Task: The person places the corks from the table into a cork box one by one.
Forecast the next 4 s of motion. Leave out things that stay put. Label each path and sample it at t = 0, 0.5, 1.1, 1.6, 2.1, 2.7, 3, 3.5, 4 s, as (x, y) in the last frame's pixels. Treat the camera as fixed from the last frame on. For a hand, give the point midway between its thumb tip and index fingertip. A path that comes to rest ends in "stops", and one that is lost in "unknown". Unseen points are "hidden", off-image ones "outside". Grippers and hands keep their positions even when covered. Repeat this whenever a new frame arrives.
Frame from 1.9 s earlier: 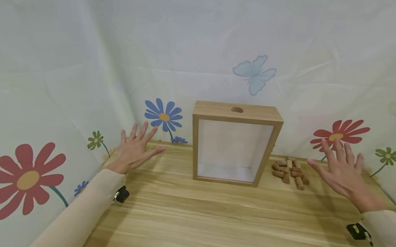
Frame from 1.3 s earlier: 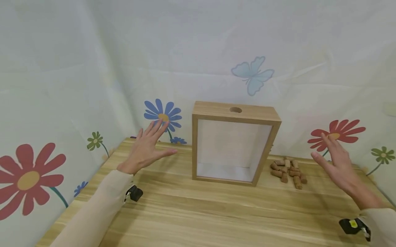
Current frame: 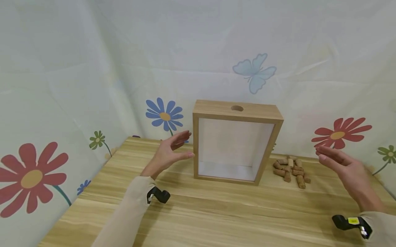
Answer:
brown cork: (307, 178) (307, 178) (307, 178) (308, 178) (308, 178) (310, 165) (307, 148) (303, 119) (291, 99)
left hand: (188, 142) (192, 146) (195, 150) stops
right hand: (311, 151) (305, 158) (303, 165) (300, 170) (300, 173) (304, 161) (303, 146) (300, 119) (288, 99)

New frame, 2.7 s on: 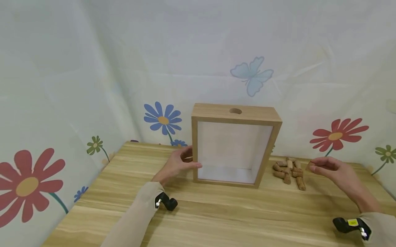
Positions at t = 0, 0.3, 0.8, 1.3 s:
brown cork: (309, 167) (306, 149) (302, 121) (289, 101)
right hand: (303, 163) (302, 147) (298, 120) (286, 100)

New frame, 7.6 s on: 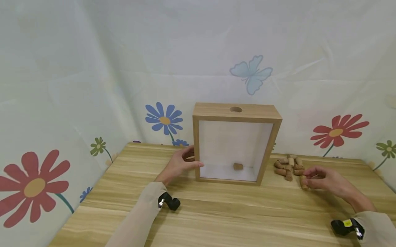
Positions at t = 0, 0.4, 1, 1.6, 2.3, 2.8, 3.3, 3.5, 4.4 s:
long brown cork: (304, 182) (304, 180) (301, 165) (299, 141) (286, 110) (271, 102) (245, 103) (240, 102) (230, 143)
right hand: (297, 176) (296, 173) (296, 159) (296, 138) (285, 108) (268, 98) (243, 99) (239, 100) (236, 106)

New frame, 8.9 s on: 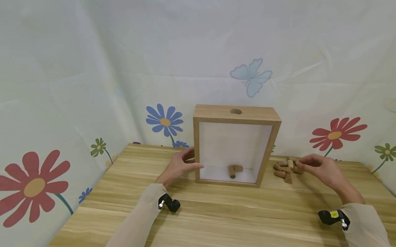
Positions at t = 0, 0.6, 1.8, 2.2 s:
brown cork: (299, 165) (293, 148) (265, 103) (246, 105)
right hand: (292, 163) (289, 144) (263, 101) (243, 102)

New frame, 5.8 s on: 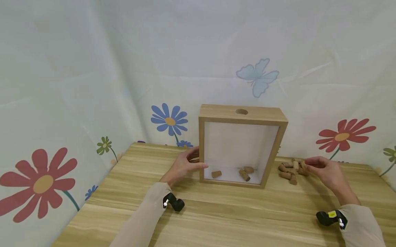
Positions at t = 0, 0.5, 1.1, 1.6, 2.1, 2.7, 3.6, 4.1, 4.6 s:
brown cork: (303, 172) (303, 172) (305, 173) (305, 159) (298, 141) (294, 107) (248, 106) (243, 107) (238, 133)
right hand: (298, 162) (295, 167) (296, 167) (296, 155) (294, 138) (290, 105) (244, 104) (238, 107) (238, 111)

